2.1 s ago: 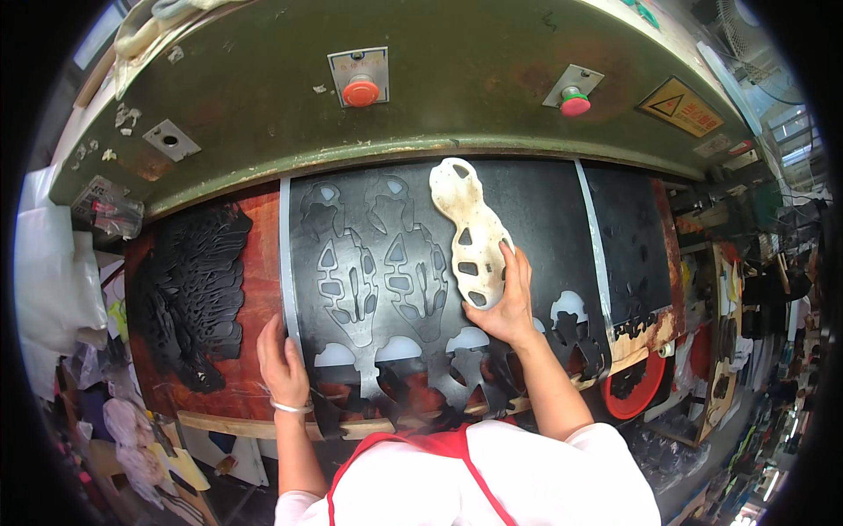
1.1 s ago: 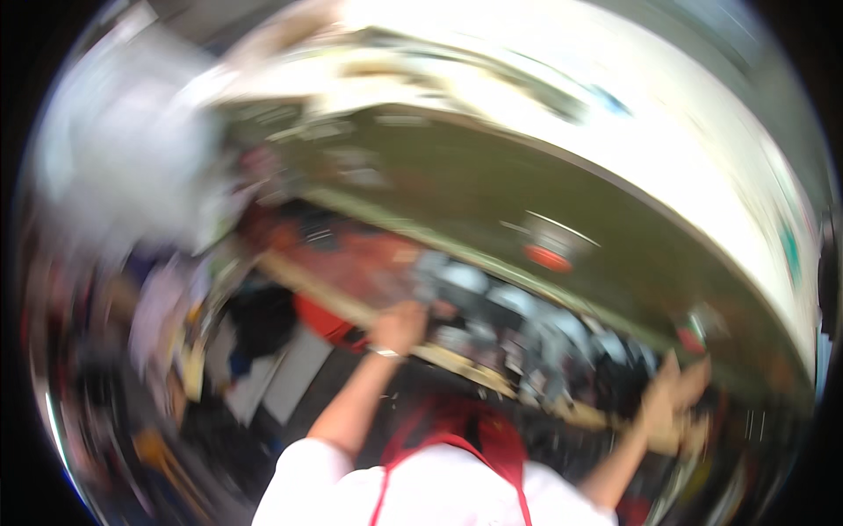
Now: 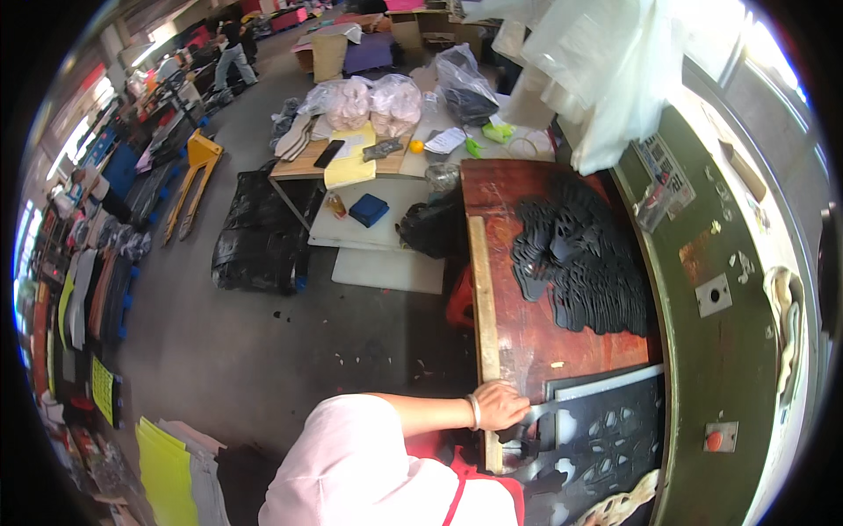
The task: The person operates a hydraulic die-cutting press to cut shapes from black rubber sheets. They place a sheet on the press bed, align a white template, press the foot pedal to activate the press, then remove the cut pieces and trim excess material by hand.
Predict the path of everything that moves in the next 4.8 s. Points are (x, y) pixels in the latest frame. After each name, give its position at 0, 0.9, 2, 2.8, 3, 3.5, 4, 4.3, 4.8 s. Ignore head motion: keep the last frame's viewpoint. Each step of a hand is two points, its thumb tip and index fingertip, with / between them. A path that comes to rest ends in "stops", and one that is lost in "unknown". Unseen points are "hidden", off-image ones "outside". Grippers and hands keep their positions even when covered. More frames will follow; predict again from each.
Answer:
white shoe-shaped cutting die: (619, 505) (596, 513) outside (621, 520) outside outside outside hidden hidden
black rubber sheet: (593, 454) (560, 495) (582, 478) (590, 467) (579, 472) (562, 468) (580, 459) (594, 450) (613, 457)
red wooden sliding press table: (560, 355) (559, 506) (574, 478) (566, 462) (554, 467) (539, 458) (547, 452) (567, 445) (602, 358)
left hand: (527, 410)/(516, 408) (537, 405)/(571, 394) (537, 358)/(547, 348) (560, 365)/(556, 359) (538, 367)/(536, 362) (504, 375)/(505, 368) (560, 369)/(561, 365) (607, 365)/(605, 358) (612, 387)/(606, 380)
right hand: (592, 513)/(612, 524) (570, 523)/outside outside outside (602, 525)/outside outside outside outside outside

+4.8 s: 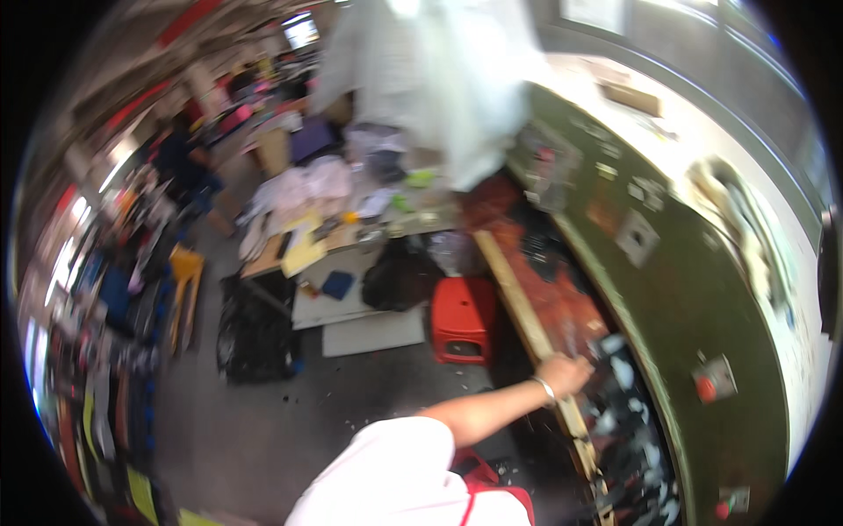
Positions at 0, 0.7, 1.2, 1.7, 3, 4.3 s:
black rubber sheet: (626, 441) (606, 438) (541, 480) (541, 480) (550, 484) (536, 497)
bunch of black cut rubber pieces: hidden hidden hidden hidden outside (733, 317)
red wooden sliding press table: (586, 348) (560, 343) (542, 466) stops
left hand: (585, 374)/(577, 370) (526, 405)/(518, 405) outside/(565, 523) outside outside (752, 245)/(754, 271)
right hand: outside (620, 525)/outside outside outside outside outside

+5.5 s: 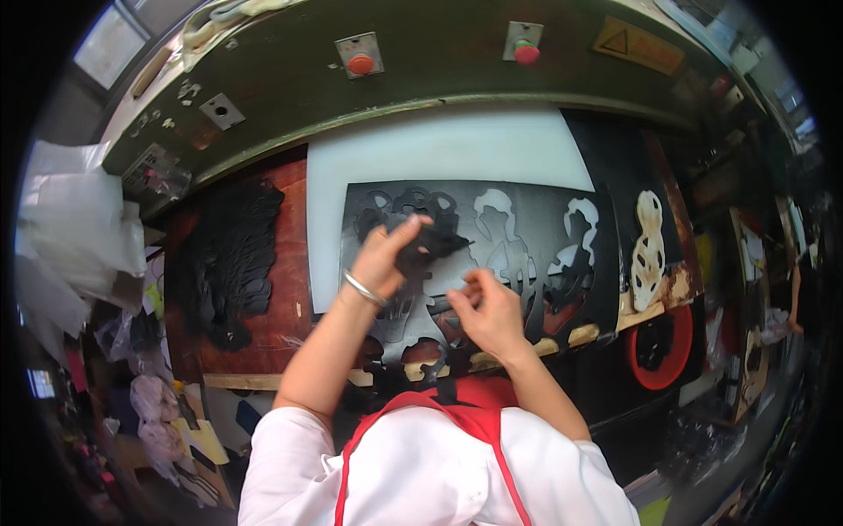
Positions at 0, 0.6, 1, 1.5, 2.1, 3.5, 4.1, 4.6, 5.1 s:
black rubber sheet: (474, 263) (475, 261) (483, 264) (462, 275) (454, 272) (443, 267) (432, 276) (443, 279) (459, 278)
bunch of black cut rubber pieces: (424, 239) (303, 99) (257, 50) (319, 162) (327, 215) (56, 314) (155, 317) (157, 292) (114, 359)
left hand: (414, 223)/(426, 224) (241, 54)/(263, 54) outside (350, 229)/(355, 209) (273, 199)/(295, 199) unknown
right hand: (451, 292)/(470, 286) (501, 272)/(503, 285) (425, 322)/(440, 320) (414, 315)/(419, 328) (435, 318)/(444, 309) (443, 253)/(458, 262) (539, 243)/(548, 262) (550, 273)/(556, 291) (565, 270)/(569, 290)

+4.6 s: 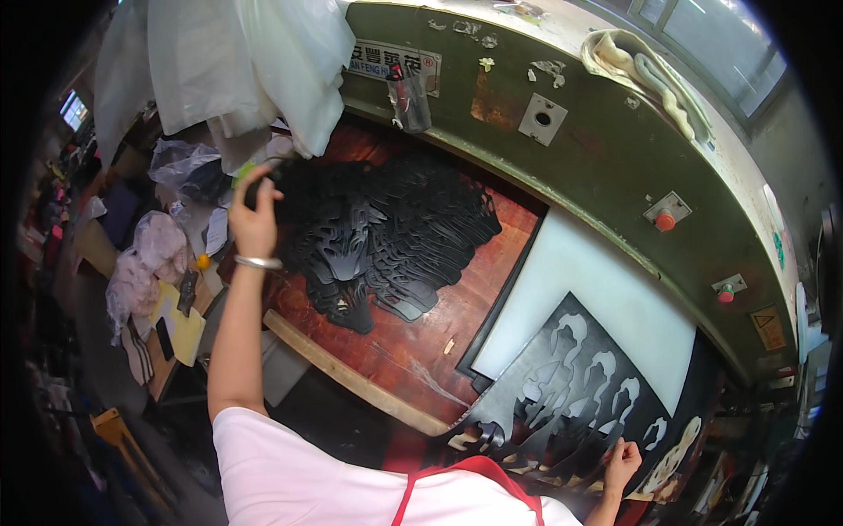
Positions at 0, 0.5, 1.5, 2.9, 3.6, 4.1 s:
black rubber sheet: (566, 401) (571, 402) (605, 412) outside outside outside
bunch of black cut rubber pieces: (300, 191) (180, 209) hidden hidden hidden hidden
left hand: (269, 184)/(269, 172) (149, 177)/(149, 169) (477, 368)/(471, 336) outside outside unknown
right hand: (622, 438)/(616, 452) (627, 440)/(617, 455) (627, 463)/(636, 468) outside outside outside/(212, 523)

